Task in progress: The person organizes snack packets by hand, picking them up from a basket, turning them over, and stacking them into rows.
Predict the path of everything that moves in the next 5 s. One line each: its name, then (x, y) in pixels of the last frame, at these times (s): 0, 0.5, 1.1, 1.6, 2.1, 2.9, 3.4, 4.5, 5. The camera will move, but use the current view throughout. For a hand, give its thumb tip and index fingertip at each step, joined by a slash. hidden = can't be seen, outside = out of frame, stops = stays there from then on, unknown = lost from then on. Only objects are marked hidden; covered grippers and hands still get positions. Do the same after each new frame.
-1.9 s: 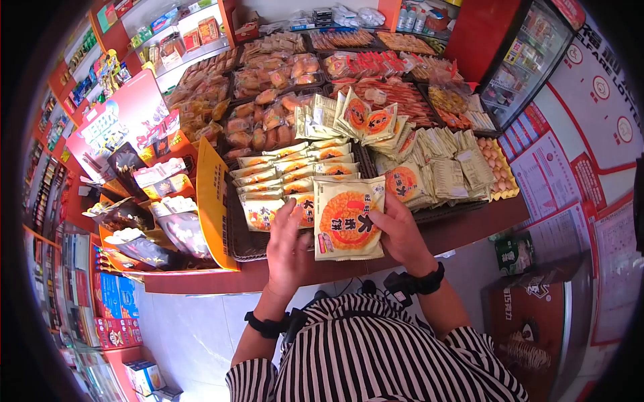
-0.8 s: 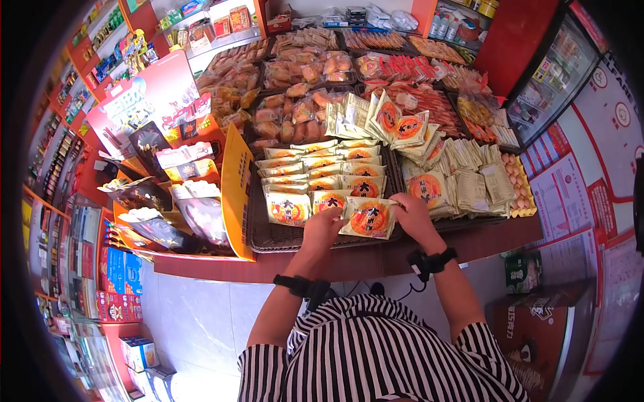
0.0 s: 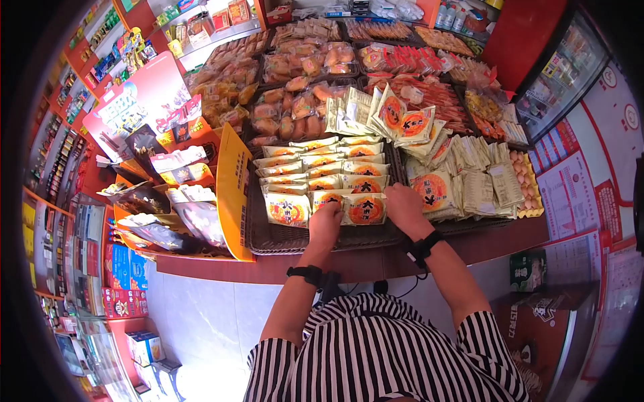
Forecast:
cream and orange rice cracker packet: (415, 125) (415, 125) (415, 125) (415, 125) (415, 125) (415, 125) (413, 124) (397, 191) (323, 211)
left hand: (342, 213)/(339, 210) (343, 215)/(337, 210) (344, 215)/(336, 209) (343, 218)/(331, 210) (347, 218)/(336, 207) (336, 203)/(336, 203) (348, 220)/(338, 201) (352, 215)/(335, 197) (319, 239)/(302, 204)
right hand: (391, 200)/(390, 199) (388, 202)/(391, 193) (387, 209)/(395, 186) (439, 163)/(443, 154) (440, 152)/(447, 141) (426, 128)/(451, 121) (416, 134)/(449, 122) (416, 206)/(420, 172) (339, 228)/(348, 187)

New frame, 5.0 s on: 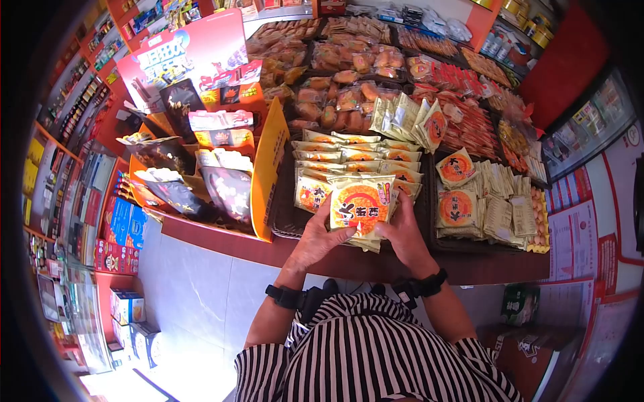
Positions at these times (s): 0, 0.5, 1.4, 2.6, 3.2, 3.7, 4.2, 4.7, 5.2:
cream and orange rice cracker packet: (360, 205) (354, 217) (364, 176) (310, 199) (312, 200) (303, 197) stops
cream and orange rice cracker packet: hidden hidden (291, 256) (302, 243) (304, 237) (335, 244) (396, 214) (347, 218) (345, 217)
cream and orange rice cracker packet: hidden hidden hidden hidden hidden hidden (332, 253) (314, 258) (307, 252)
left hand: (355, 231)/(342, 194) (333, 231)/(328, 202) (277, 260)/(277, 228) (292, 244)/(291, 226) (294, 238)/(291, 221) (324, 243)/(324, 218) (326, 250)/(332, 241) (312, 258)/(316, 249) (307, 253)/(311, 244)
right hand: (378, 224)/(391, 187) (369, 211)/(365, 196) (388, 184)/(393, 171) (334, 215)/(337, 218) (338, 224)/(345, 221) (354, 239)/(357, 227) (426, 202)/(423, 199) (342, 205)/(334, 203) (343, 206)/(332, 192)

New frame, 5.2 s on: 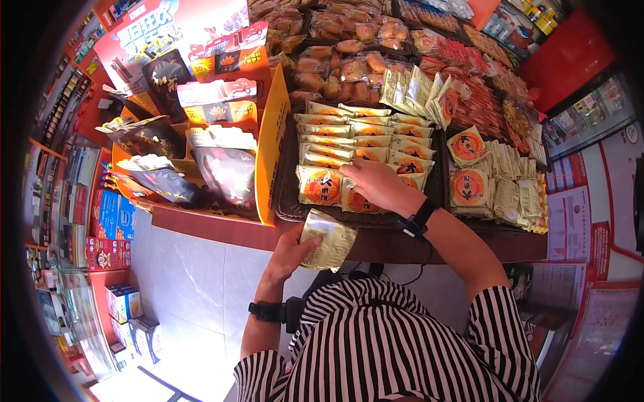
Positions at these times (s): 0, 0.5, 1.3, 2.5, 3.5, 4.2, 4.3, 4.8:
cream and orange rice cracker packet: (326, 241) (335, 213) (353, 205) (328, 198) (312, 191) stops
cream and orange rice cracker packet: (467, 147) (467, 147) (467, 147) (467, 147) (467, 147) (474, 143) (475, 142) (503, 140)
left hand: (320, 240)/(323, 228) (323, 208)/(326, 193) (333, 223)/(327, 194) (316, 193)/(323, 178) (399, 168)/(404, 146) (474, 165)/(475, 145) (473, 163)/(475, 146) (497, 149)/(502, 134)
right hand: (356, 186)/(345, 170) (372, 203)/(366, 190) (375, 204)/(368, 185) (355, 202)/(356, 199) (445, 173)/(443, 169) (503, 219)/(500, 215) stops

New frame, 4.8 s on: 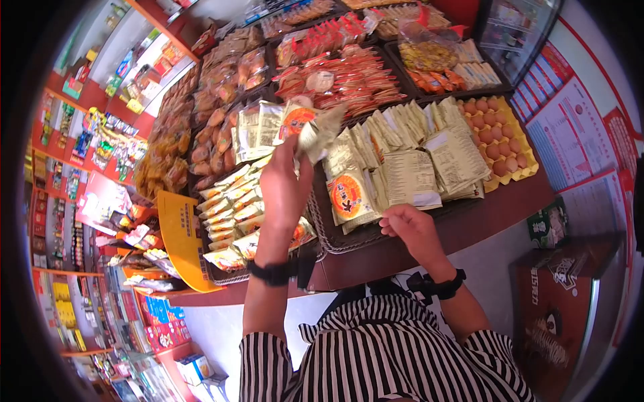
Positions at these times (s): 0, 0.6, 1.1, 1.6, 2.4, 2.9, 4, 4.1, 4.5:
cream and orange rice cracker packet: (322, 133) (314, 253) (262, 252) (263, 262) (276, 248) stops
cream and orange rice cracker packet: (296, 123) (296, 123) (296, 123) (296, 123) (296, 123) (296, 123) (313, 120) (309, 119) (244, 240)
left hand: (303, 159)/(297, 138) (298, 286)/(281, 262) (250, 267)/(251, 257) (256, 275)/(253, 278) (273, 262)/(272, 260) (272, 260)/(269, 260) (225, 278)/(224, 274) (225, 278)/(223, 274) (226, 270)/(226, 266)
right hand: (392, 219)/(385, 213) (330, 253)/(325, 239) (274, 248)/(276, 239) (277, 257)/(279, 244) (294, 240)/(294, 235) (293, 221)/(291, 201) (317, 122)/(324, 124) (315, 127)/(318, 126) (248, 243)/(252, 235)

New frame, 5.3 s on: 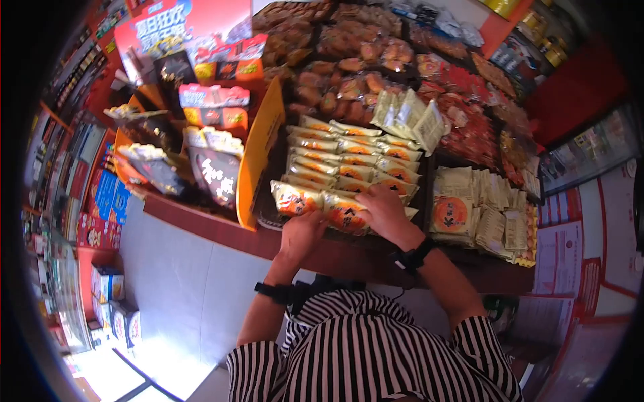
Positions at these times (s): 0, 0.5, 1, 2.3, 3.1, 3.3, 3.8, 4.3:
cream and orange rice cracker packet: (430, 127) (432, 121) (430, 120) (320, 258) (288, 210) (293, 207) (297, 202) (298, 202)
left hand: (326, 223)/(321, 222) (329, 226)/(326, 223) (327, 227)/(321, 227) (312, 267)/(308, 250) (303, 232)/(300, 223) (308, 230)/(302, 222) (308, 225)/(304, 217) (306, 223)/(303, 218)
right hand: (358, 215)/(361, 201) (415, 135)/(441, 115) (409, 133)/(437, 117) (345, 261)/(343, 247) (308, 213)/(311, 208) (312, 212)/(317, 207) (312, 184)/(313, 171) (304, 185)/(307, 174)

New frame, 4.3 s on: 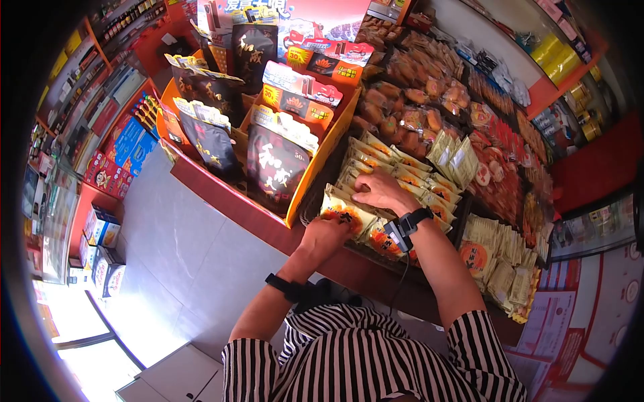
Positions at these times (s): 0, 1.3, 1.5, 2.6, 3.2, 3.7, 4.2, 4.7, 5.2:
cream and orange rice cracker packet: (346, 213) (350, 204) (353, 203) (360, 213) stops
left hand: (349, 235)/(345, 230) (357, 223)/(358, 196) (357, 220)/(360, 195) (342, 176)/(347, 171) (353, 156)/(363, 145) (377, 154)/(382, 142) (400, 152)/(401, 136) (425, 213)/(425, 206) (394, 256)/(387, 253)
right hand: (356, 198)/(361, 189) (365, 173)/(364, 166) (374, 175)/(375, 168) (381, 184)/(383, 182) (390, 175)/(393, 163) (407, 183)/(411, 174) (463, 181)/(473, 173) (457, 237)/(458, 228) (429, 254)/(437, 238)

